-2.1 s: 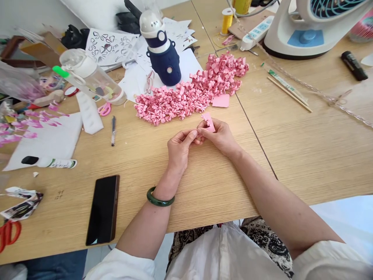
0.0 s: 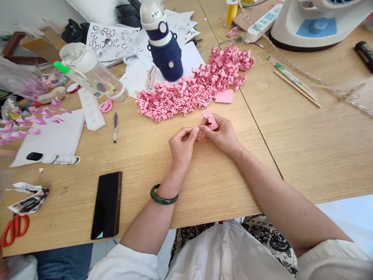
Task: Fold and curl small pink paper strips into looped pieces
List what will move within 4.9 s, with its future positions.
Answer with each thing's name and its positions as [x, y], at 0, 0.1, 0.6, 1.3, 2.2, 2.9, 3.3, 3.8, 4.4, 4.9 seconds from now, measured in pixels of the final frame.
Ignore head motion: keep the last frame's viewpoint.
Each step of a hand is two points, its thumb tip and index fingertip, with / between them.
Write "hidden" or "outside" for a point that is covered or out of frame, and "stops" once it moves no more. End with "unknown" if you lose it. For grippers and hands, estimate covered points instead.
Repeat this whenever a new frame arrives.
small pink fringed paper piece: [210, 121] [209, 120] [203, 122] [206, 119] [202, 120] [202, 121] [202, 120] [202, 119] [200, 121] [198, 121]
left hand: [199, 127]/[199, 130] [199, 126]/[198, 130] [195, 127]/[195, 130] [197, 130]/[202, 126] [194, 126]/[195, 131] [195, 126]/[195, 130] [195, 124]/[194, 130] [189, 123]/[195, 122] [194, 126]/[197, 126] [195, 125]/[193, 131]
right hand: [196, 126]/[203, 128] [195, 126]/[202, 128] [193, 129]/[199, 130] [198, 126]/[202, 127] [194, 127]/[197, 130] [204, 114]/[203, 129] [202, 114]/[202, 127] [204, 113]/[204, 125] [200, 117]/[201, 128] [197, 120]/[200, 129]

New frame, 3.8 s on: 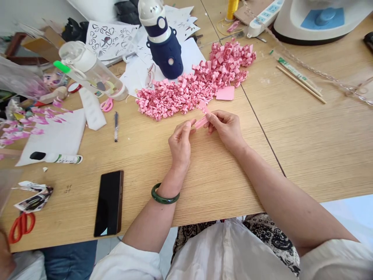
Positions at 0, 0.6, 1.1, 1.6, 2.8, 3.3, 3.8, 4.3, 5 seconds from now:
left hand: [189, 121]/[195, 120] [195, 124]/[198, 124] [195, 123]/[193, 129] [190, 121]/[195, 122] [195, 124]/[194, 126] [198, 125]/[195, 130] [198, 125]/[194, 129] [199, 126]/[194, 132] [194, 121]/[192, 128]
right hand: [204, 110]/[204, 123] [200, 114]/[202, 126] [197, 117]/[201, 127] [201, 113]/[204, 124] [199, 115]/[203, 125] [197, 118]/[201, 126] [196, 124]/[203, 126] [199, 117]/[202, 124] [196, 121]/[203, 128]

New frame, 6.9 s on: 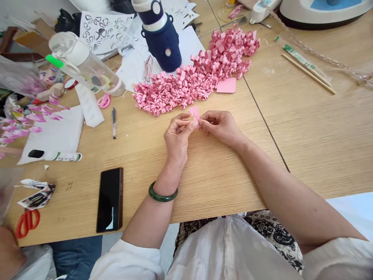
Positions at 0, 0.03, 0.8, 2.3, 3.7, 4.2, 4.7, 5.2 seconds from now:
left hand: [198, 120]/[191, 124] [198, 119]/[191, 123] [193, 119]/[196, 121] [186, 114]/[193, 120] [190, 115]/[195, 119] [195, 118]/[196, 119] [197, 120]/[194, 120] [191, 116]/[191, 118]

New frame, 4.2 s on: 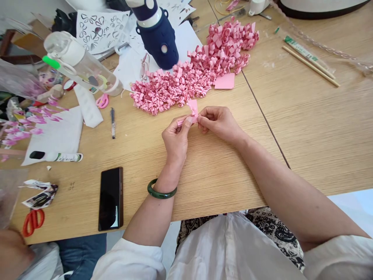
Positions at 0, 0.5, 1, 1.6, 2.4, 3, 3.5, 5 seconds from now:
small pink fringed paper piece: [193, 111] [191, 113] [196, 110] [203, 102] [207, 105] stops
left hand: [192, 116]/[193, 117] [194, 117]/[191, 118] [189, 113]/[189, 116] [194, 115]/[194, 117] [195, 117]/[195, 120] [192, 121]/[194, 125] [195, 117]/[195, 119] [192, 119]/[192, 121]
right hand: [194, 119]/[197, 123] [194, 122]/[196, 125] [196, 115]/[202, 120] [197, 109]/[204, 115] [194, 116]/[198, 118] [192, 119]/[197, 122] [191, 115]/[198, 119] [190, 118]/[197, 121]

